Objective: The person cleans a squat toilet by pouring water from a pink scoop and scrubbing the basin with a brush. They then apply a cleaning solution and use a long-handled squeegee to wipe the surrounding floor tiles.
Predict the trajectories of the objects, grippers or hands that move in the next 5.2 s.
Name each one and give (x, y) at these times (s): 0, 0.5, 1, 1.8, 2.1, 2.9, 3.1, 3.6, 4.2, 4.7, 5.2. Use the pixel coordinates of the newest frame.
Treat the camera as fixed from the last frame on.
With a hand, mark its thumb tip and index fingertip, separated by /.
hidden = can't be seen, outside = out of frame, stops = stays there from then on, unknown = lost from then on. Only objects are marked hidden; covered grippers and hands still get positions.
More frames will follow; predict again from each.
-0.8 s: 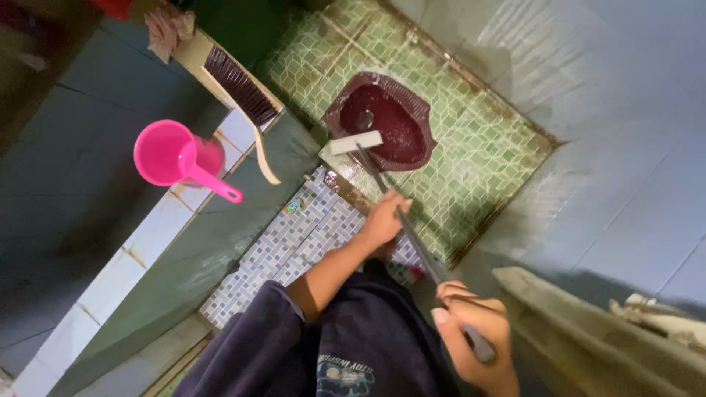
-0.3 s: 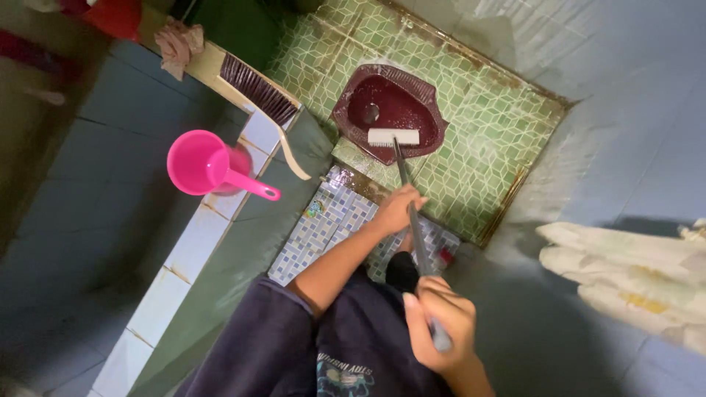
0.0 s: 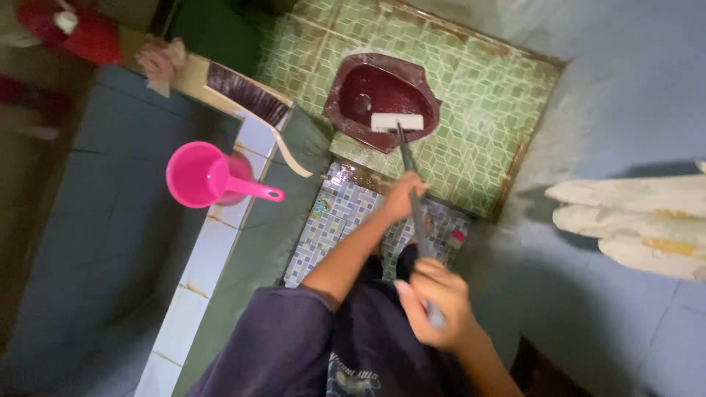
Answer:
long-handled scrub brush with gray pole and white head: (417, 212) (393, 207) (410, 240) (386, 287) (395, 316) (460, 393) (451, 371) (454, 353) (458, 314) (518, 351) (520, 355)
left hand: (426, 188)/(417, 192) (405, 196)/(396, 193) (423, 225)/(412, 226) (397, 260)/(390, 262) (411, 284)/(406, 285) (483, 372)/(468, 365) (477, 352)/(464, 345) (479, 344)/(467, 334) (484, 303)/(477, 295) (485, 330)/(496, 318) (516, 364)/(524, 348)
right hand: (404, 283)/(427, 304) (374, 280)/(398, 297) (382, 353)/(413, 378) outside outside outside outside outside outside outside outside

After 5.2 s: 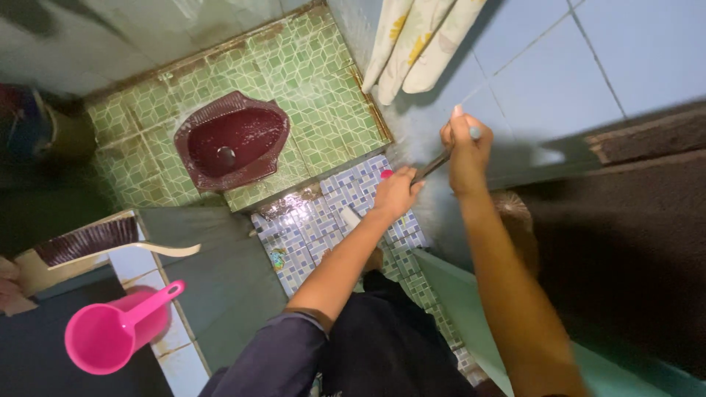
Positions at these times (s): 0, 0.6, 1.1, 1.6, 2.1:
long-handled scrub brush with gray pole and white head: (421, 175) (455, 170) (449, 167) (417, 195) (417, 195)
left hand: (422, 183)/(417, 169) (474, 171)/(483, 142) (447, 170)/(452, 153) (351, 189)/(349, 195) (275, 247)/(275, 246)
right hand: (457, 110)/(455, 144) (488, 148)/(507, 130) (497, 154)/(467, 149) (366, 185)/(361, 182) (307, 217)/(306, 212)

